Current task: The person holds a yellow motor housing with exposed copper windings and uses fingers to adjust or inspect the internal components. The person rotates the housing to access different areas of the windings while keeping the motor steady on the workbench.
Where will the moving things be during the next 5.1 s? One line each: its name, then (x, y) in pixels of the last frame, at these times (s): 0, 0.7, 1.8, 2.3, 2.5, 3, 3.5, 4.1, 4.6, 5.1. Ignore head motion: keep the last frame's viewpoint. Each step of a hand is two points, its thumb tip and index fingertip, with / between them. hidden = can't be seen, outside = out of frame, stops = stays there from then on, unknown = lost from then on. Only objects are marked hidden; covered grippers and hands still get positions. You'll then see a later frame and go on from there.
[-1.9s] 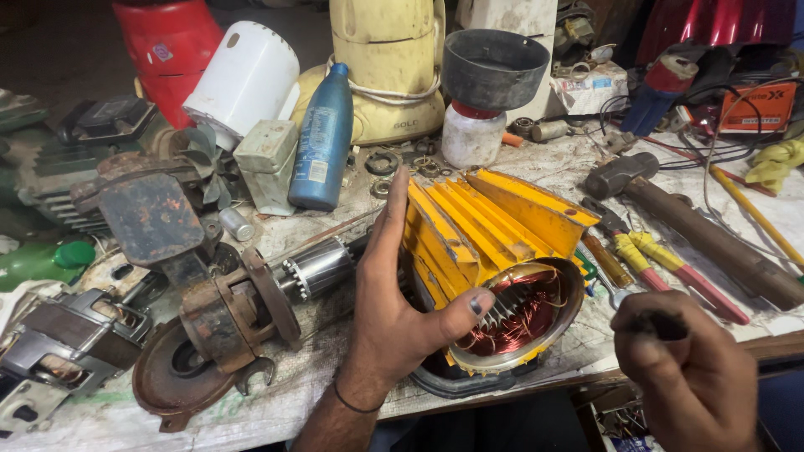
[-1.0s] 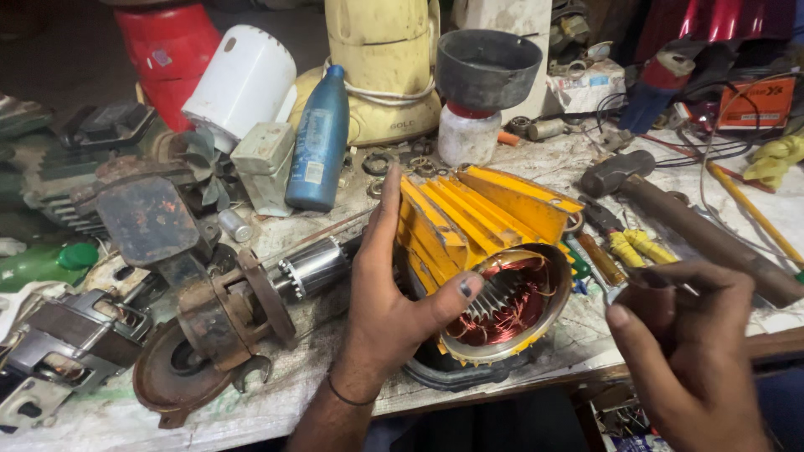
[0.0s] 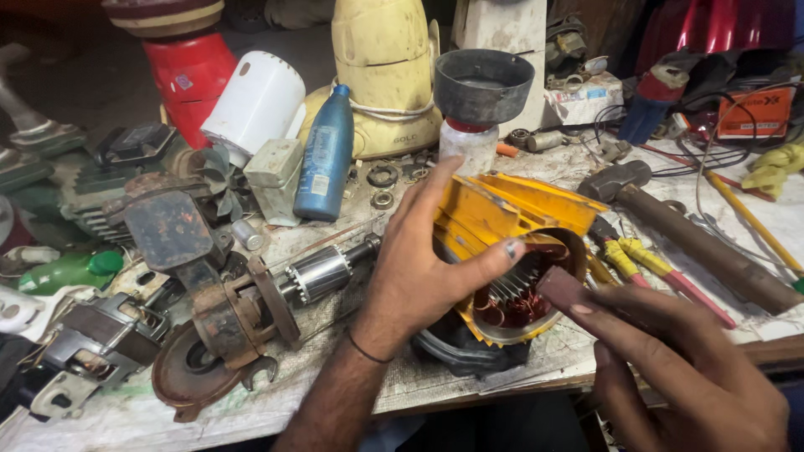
yellow motor housing with copper windings: (509, 251) (519, 244) (515, 239) (521, 244) (522, 242) (523, 243) (532, 246) (534, 254) (528, 257) (524, 254)
left hand: (516, 249)/(452, 151) (541, 262)/(468, 162) (528, 258)/(456, 165) (533, 271)/(480, 167) (541, 267)/(472, 160) (535, 271)/(477, 163) (547, 278)/(490, 161) (553, 292)/(486, 172) (546, 289)/(474, 176) (537, 293)/(473, 176)
right hand: (603, 349)/(588, 307) (592, 351)/(545, 290) (578, 331)/(532, 280) (594, 340)/(550, 289) (575, 334)/(540, 291) (596, 341)/(564, 302) (594, 330)/(570, 298) (586, 340)/(571, 312) (595, 346)/(557, 305) (579, 338)/(540, 297)

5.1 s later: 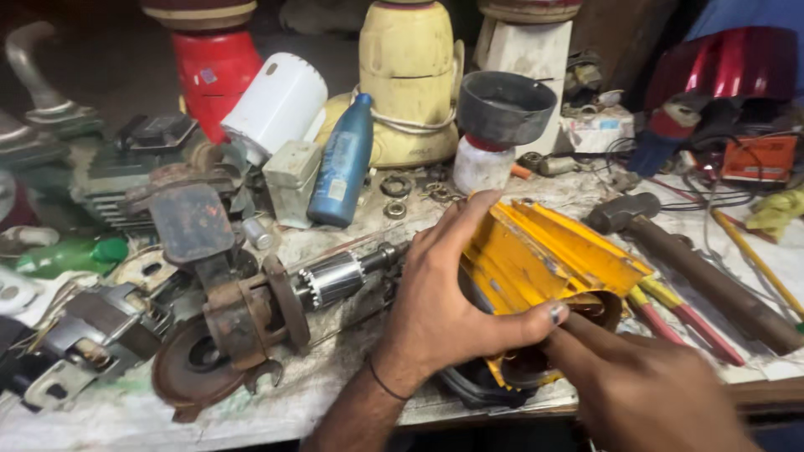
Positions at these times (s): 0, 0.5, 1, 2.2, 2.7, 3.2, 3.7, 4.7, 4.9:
yellow motor housing with copper windings: (543, 276) (539, 278) (538, 276) (530, 277) (527, 275) (526, 285) (500, 278) (564, 259) (557, 273)
folded brown sandpaper: hidden hidden hidden hidden hidden (625, 384) (641, 371) (672, 347) (676, 352)
left hand: (555, 317)/(493, 195) (548, 317)/(488, 203) (547, 306)/(486, 196) (537, 308)/(483, 193) (528, 310)/(470, 197) (530, 319)/(462, 196) (511, 301)/(432, 204) (476, 281)/(440, 209) (476, 242)/(427, 194)
right hand: (583, 365)/(546, 320) (580, 367)/(546, 330) (572, 367)/(546, 332) (568, 364)/(531, 319) (536, 355)/(520, 325) (664, 433)/(663, 391) (609, 421)/(639, 394) (637, 299)/(627, 250) (633, 302)/(622, 261)

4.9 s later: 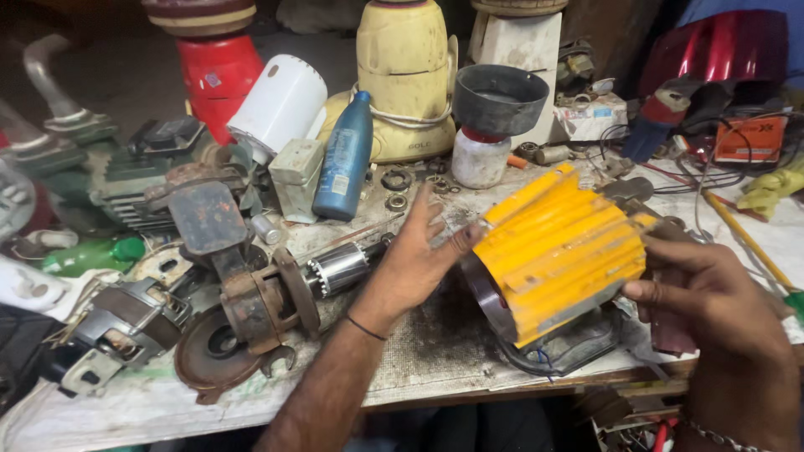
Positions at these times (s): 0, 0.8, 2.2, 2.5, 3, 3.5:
yellow motor housing with copper windings: (555, 257) (553, 257) (516, 283) (511, 274) (513, 276) (485, 285)
folded brown sandpaper: (672, 329) hidden (634, 367) (724, 339) (637, 333) (552, 328)
left hand: (475, 229)/(427, 186) (478, 269)/(487, 238) (481, 324)/(435, 205) (485, 311)/(432, 202) (473, 309)/(428, 200) (468, 317)/(407, 210)
right hand: (630, 282)/(619, 244) (553, 310)/(595, 258) (604, 345)/(593, 268) (651, 344)/(642, 267) (664, 349)/(661, 281) (577, 356)/(580, 312)

